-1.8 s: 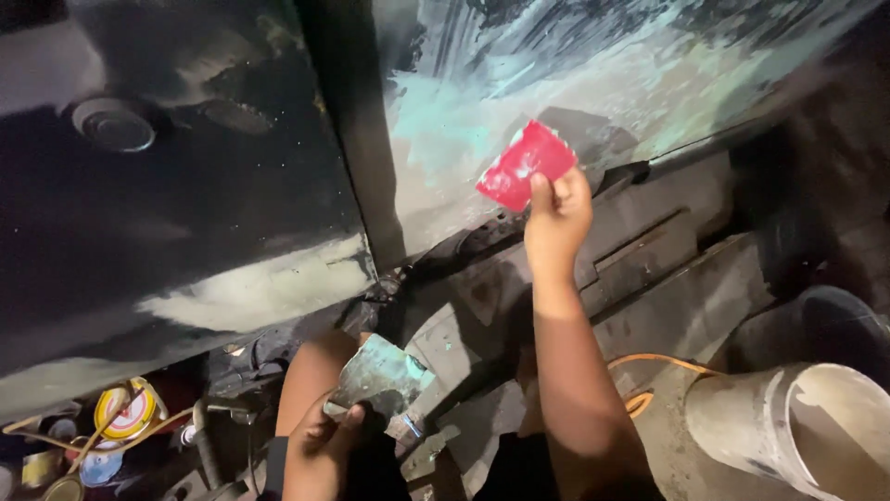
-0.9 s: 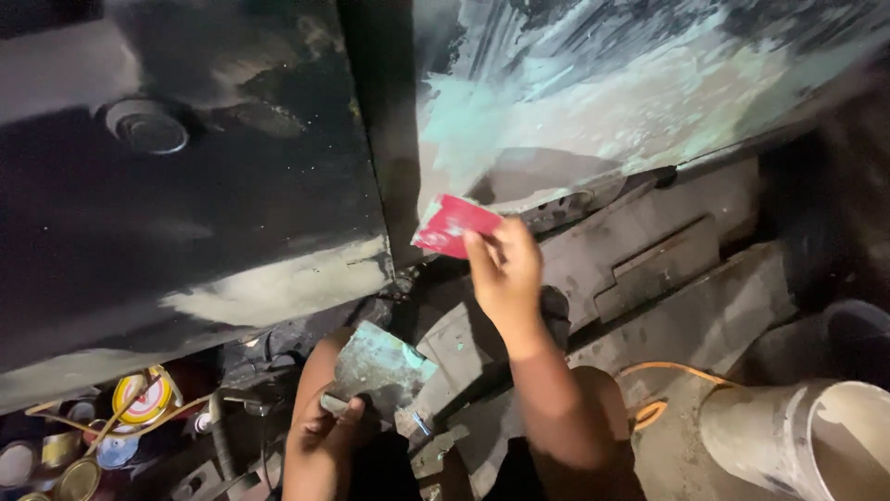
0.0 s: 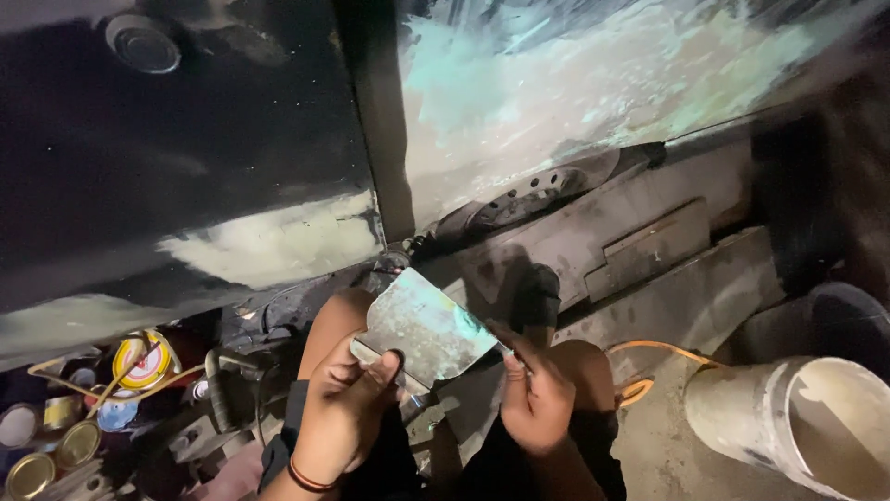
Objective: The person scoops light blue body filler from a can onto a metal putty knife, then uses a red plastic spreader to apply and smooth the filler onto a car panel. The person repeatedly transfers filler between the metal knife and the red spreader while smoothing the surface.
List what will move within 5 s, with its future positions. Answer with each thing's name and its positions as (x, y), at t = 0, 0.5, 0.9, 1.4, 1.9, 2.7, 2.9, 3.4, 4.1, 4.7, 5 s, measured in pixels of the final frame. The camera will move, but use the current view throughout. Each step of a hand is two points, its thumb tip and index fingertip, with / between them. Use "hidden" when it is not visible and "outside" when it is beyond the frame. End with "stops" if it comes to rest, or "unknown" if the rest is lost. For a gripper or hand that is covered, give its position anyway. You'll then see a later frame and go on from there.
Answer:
red plastic spreader: (506, 344) (535, 337) (506, 340) (493, 371) (549, 349) (485, 358) (529, 341) (510, 343) (500, 372) (558, 356) (515, 351)
metal putty knife: (423, 330) (415, 338) (436, 347) (420, 335) (427, 338) (423, 341) (417, 341) (419, 342) (431, 335) (430, 346) (448, 353)
left hand: (391, 357)/(388, 357) (389, 366)/(392, 359) (412, 374)/(416, 351) (398, 359)/(401, 354) (398, 363)/(400, 346) (401, 363)/(402, 362) (390, 358)/(394, 351) (399, 371)/(397, 355) (407, 358)/(410, 346) (401, 367)/(402, 350) (423, 378)/(427, 363)
right hand: (511, 358)/(507, 334) (559, 351)/(557, 333) (531, 350)/(525, 345) (509, 394)/(503, 364) (572, 361)/(577, 332) (492, 386)/(492, 366) (540, 365)/(541, 347) (531, 356)/(534, 329) (503, 401)/(510, 371) (581, 366)/(587, 333) (540, 363)/(540, 331)

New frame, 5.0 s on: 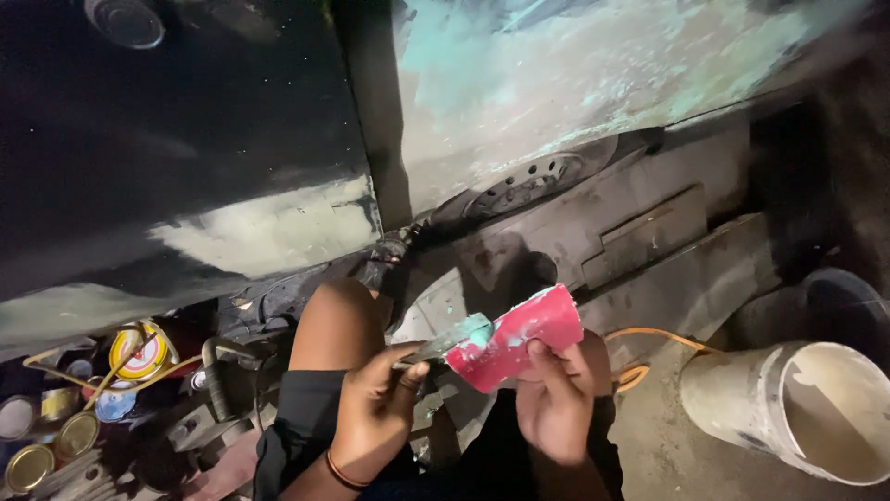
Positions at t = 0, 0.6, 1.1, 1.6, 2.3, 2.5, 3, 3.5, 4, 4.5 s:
red plastic spreader: (515, 338) (479, 353) (531, 337) (488, 325) (491, 232) (510, 167) (474, 126) (498, 79) (489, 100) (516, 128)
metal putty knife: (446, 341) (424, 333) (422, 328) (434, 332) (394, 316) (389, 317) (390, 322) (397, 322) (393, 324) (390, 321)
left hand: (421, 366)/(425, 351) (405, 348)/(389, 362) (395, 352)/(398, 337) (413, 357)/(426, 337) (372, 338)/(379, 330) (367, 345)/(371, 336) (365, 343)/(372, 330) (375, 346)/(381, 334) (372, 346)/(375, 331) (368, 346)/(374, 332)
right hand: (540, 350)/(539, 318) (497, 380)/(477, 356) (555, 347)/(562, 322) (511, 334)/(511, 305) (503, 246)/(511, 236) (515, 180)/(529, 179) (488, 121)/(488, 123) (518, 73)/(514, 77) (508, 88)/(507, 97) (531, 126)/(533, 131)

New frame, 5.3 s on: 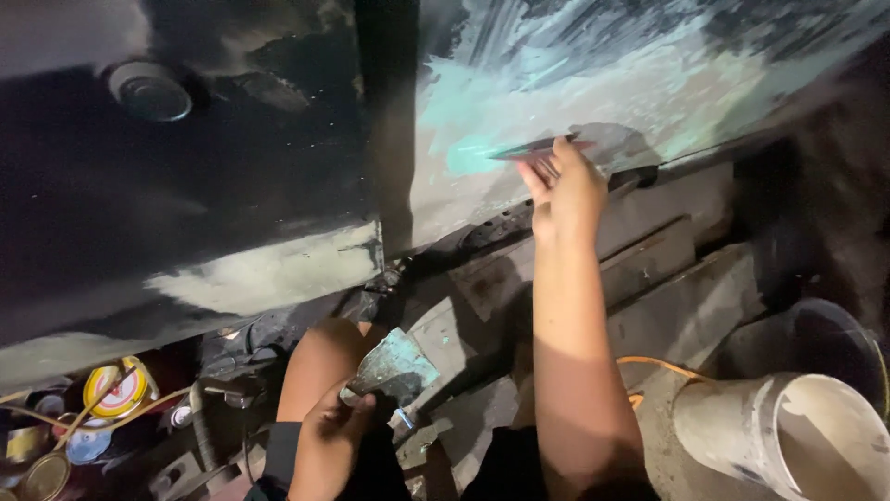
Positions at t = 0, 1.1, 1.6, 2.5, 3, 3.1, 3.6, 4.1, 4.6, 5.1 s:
red plastic spreader: (540, 149) (534, 162) (516, 162) (467, 241) (519, 344) (507, 363) (510, 402) (519, 343) (512, 269) (565, 145)
metal putty knife: (392, 370) (397, 372) (402, 372) (381, 368) (409, 359) (415, 358) (425, 382) (407, 379) (389, 371) (385, 367)
left hand: (369, 398)/(372, 380) (375, 394)/(377, 379) (378, 398)/(381, 381) (360, 395)/(365, 378) (385, 382)/(384, 379) (389, 385)/(388, 388) (398, 408)/(400, 389) (380, 404)/(382, 388) (366, 393)/(368, 386) (362, 388)/(368, 380)
right hand: (560, 147)/(557, 146) (538, 169)/(553, 151) (520, 167)/(535, 148) (466, 253)/(480, 232) (527, 371)/(536, 345) (525, 391)/(525, 376) (524, 409)/(506, 392) (530, 353)/(540, 328) (528, 274)/(534, 269) (577, 159)/(582, 157)

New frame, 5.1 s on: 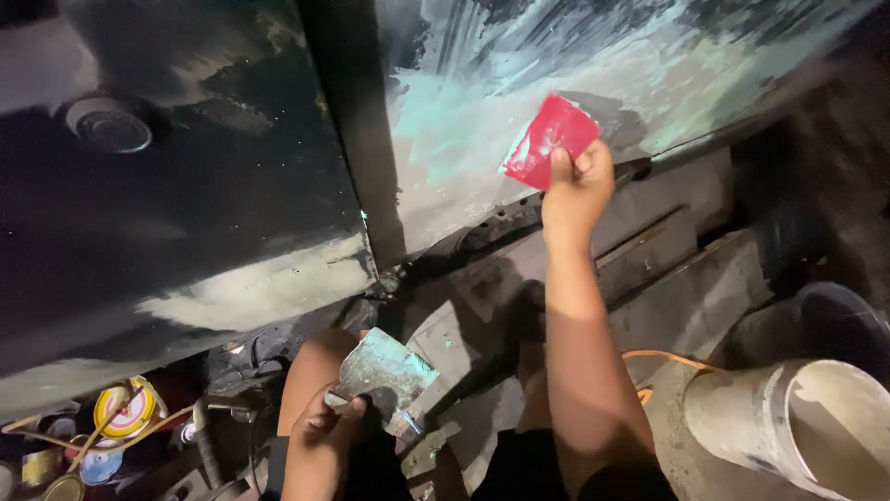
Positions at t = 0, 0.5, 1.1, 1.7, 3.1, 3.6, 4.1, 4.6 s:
red plastic spreader: (549, 142) (529, 139) (465, 156) (478, 266) (509, 387) (564, 364) (505, 365) (519, 382)
metal putty knife: (382, 374) (391, 371) (391, 375) (375, 364) (419, 382) (407, 392) (404, 389) (393, 364)
left hand: (360, 397)/(366, 387) (369, 394)/(375, 388) (369, 398)/(373, 391) (358, 390)/(355, 399) (391, 416)/(383, 416) (376, 425)/(379, 401) (383, 426)/(384, 401) (370, 403)/(363, 374)
right hand: (562, 155)/(568, 152) (540, 148)/(544, 138) (479, 160)/(480, 157) (491, 280)/(502, 259) (532, 405)/(530, 401) (579, 381)/(597, 359) (521, 380)/(535, 374) (536, 394)/(544, 387)

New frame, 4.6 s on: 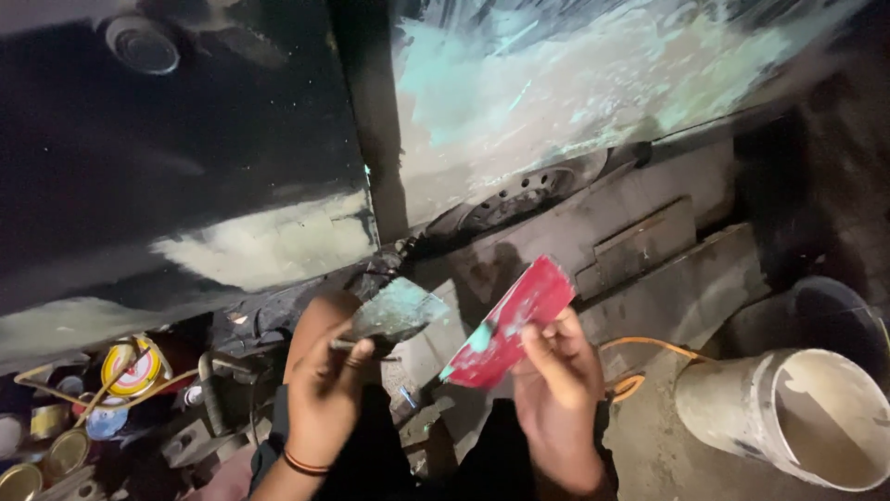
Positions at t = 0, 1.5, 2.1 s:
red plastic spreader: (509, 323) (522, 353) (519, 315)
metal putty knife: (392, 313) (415, 325) (411, 336)
left hand: (369, 346)/(363, 322) (385, 343)/(381, 349) (379, 356)/(379, 335)
right hand: (524, 334)/(533, 328) (521, 364)/(547, 362) (531, 335)/(549, 324)

